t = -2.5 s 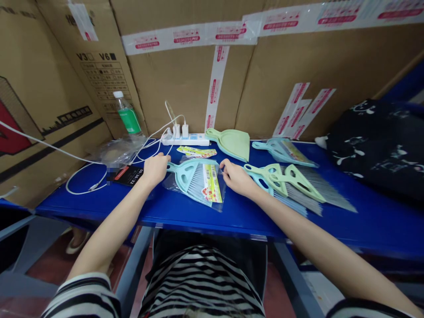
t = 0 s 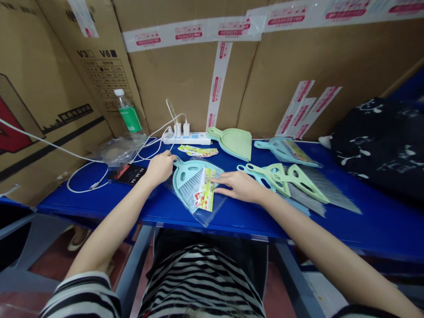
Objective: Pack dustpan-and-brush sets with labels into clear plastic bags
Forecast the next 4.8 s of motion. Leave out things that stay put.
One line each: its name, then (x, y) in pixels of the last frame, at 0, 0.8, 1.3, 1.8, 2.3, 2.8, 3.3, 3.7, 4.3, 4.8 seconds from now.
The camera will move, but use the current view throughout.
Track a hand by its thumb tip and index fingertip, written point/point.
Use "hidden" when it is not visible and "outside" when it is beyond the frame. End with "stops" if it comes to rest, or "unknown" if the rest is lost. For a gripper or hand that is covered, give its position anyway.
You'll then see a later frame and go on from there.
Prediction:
bagged blue dustpan-and-brush set with yellow label: (197, 185) (196, 184) (196, 185) (196, 185) (197, 183) (201, 181) (202, 180) (209, 175) stops
left hand: (169, 163)/(175, 162) (169, 163)/(174, 163) (169, 162)/(174, 162) (169, 162)/(174, 163) (173, 162)/(180, 161) (201, 211)/(190, 196) (195, 213)/(187, 195) (190, 191)/(186, 185) (192, 188)/(193, 192) (193, 190)/(193, 194)
right hand: (213, 190)/(205, 182) (210, 189)/(200, 182) (207, 198)/(200, 185) (214, 186)/(208, 186) (219, 180)/(215, 184) (217, 183)/(220, 188) (221, 187)/(225, 195) (226, 193)/(231, 195) (220, 190)/(223, 193) (220, 186)/(221, 194)

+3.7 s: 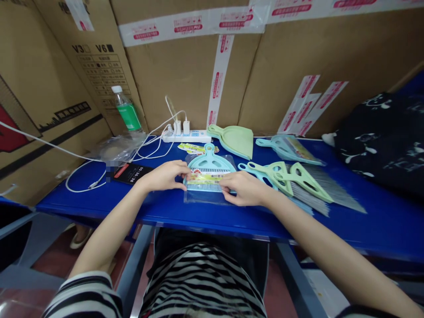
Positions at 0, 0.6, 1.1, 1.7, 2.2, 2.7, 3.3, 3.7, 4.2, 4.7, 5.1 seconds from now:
left hand: (190, 190)/(186, 185) (192, 188)/(192, 191) (193, 189)/(193, 194) (194, 192)/(190, 193) (189, 188)/(190, 190) (188, 186)/(188, 190) (185, 194)/(189, 192) (191, 179)/(189, 184) (192, 180)/(187, 187) (196, 184)/(190, 187) (196, 183)/(189, 186)
right hand: (226, 193)/(232, 195) (220, 189)/(223, 192) (220, 185)/(221, 193) (225, 190)/(222, 192) (226, 190)/(220, 186) (226, 188)/(222, 188) (228, 188)/(223, 189) (225, 183)/(229, 191) (232, 188)/(232, 194) (227, 186)/(232, 190) (226, 182)/(221, 176)

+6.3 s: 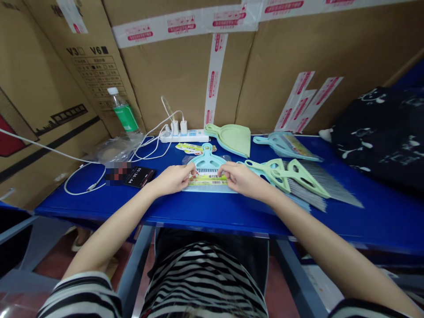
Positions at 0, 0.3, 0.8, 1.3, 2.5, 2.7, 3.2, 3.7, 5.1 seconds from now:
left hand: (184, 179)/(192, 177) (186, 178)/(197, 180) (186, 179)/(207, 181) (186, 179)/(207, 181) (180, 176)/(197, 181) (174, 173)/(190, 180) (178, 174)/(184, 182) (186, 177)/(183, 181) (185, 173)/(182, 177)
right hand: (231, 179)/(218, 180) (232, 179)/(219, 177) (232, 179)/(218, 179) (233, 176)/(218, 178) (229, 180)/(217, 187) (233, 179)/(220, 187) (237, 180)/(235, 186) (233, 181)/(235, 181) (229, 177)/(235, 178)

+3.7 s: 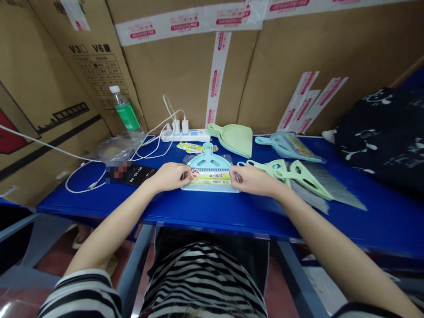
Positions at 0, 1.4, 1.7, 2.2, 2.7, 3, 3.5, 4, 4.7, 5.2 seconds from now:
left hand: (187, 177)/(184, 181) (186, 173)/(183, 177) (196, 178)/(200, 179) (192, 181)/(204, 184) (178, 176)/(187, 183) (183, 175)/(183, 181) (184, 174)/(184, 173) (183, 177)/(185, 174) (182, 174)/(185, 173) (193, 177)/(186, 174)
right hand: (235, 181)/(237, 181) (231, 177)/(237, 178) (220, 181)/(214, 183) (223, 182)/(210, 186) (238, 180)/(226, 189) (239, 177)/(233, 187) (232, 179)/(239, 180) (231, 178)/(238, 181) (234, 180)/(238, 181) (227, 178)/(238, 180)

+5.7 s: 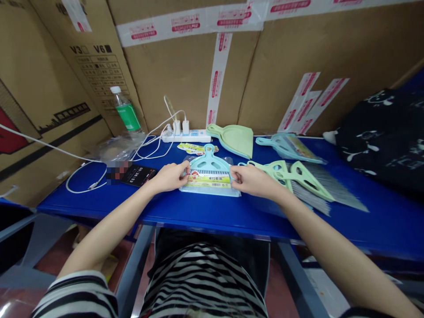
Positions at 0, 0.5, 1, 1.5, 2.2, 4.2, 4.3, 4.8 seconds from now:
bagged blue dustpan-and-brush set with yellow label: (210, 174) (210, 173) (209, 168) (212, 163) (219, 160) (284, 141) stops
left hand: (183, 178)/(187, 175) (182, 170)/(185, 171) (186, 173)/(187, 175) (194, 177)/(193, 178) (190, 168)/(189, 160) (190, 170)/(189, 172) stops
right hand: (235, 183)/(238, 181) (232, 171)/(236, 172) (225, 168)/(226, 152) (223, 164)/(222, 157) (229, 159)/(223, 148) (276, 150)/(274, 142) (281, 151)/(274, 141) (278, 149)/(275, 144)

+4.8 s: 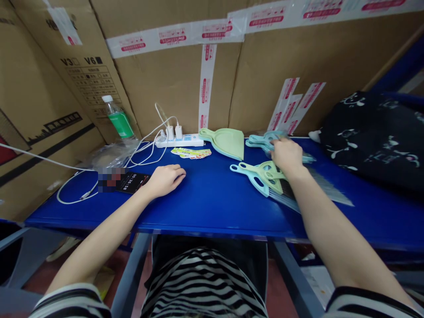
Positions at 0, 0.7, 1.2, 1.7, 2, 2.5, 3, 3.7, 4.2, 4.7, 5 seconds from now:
green hand brush with grey bristles: (294, 180) (294, 180) (294, 180) (294, 180) (295, 182) (285, 183) (282, 183) (275, 182) (278, 183) stops
left hand: (184, 175)/(183, 178) (183, 176)/(183, 179) (182, 176)/(182, 179) (183, 176)/(182, 179) (182, 176)/(181, 179) (182, 177)/(182, 179) (182, 177)/(182, 179) (182, 177)/(182, 180) (183, 178)/(184, 179) (185, 180)/(192, 178) (187, 180)/(194, 178)
right hand: (268, 151)/(265, 146) (258, 151)/(256, 146) (262, 152)/(258, 155) (259, 164)/(261, 164) (260, 175)/(255, 170) (249, 168)/(248, 171) (248, 172)/(247, 171) (242, 173)/(239, 165) (243, 173)/(239, 167) (236, 176)/(234, 164) (239, 175)/(235, 166)

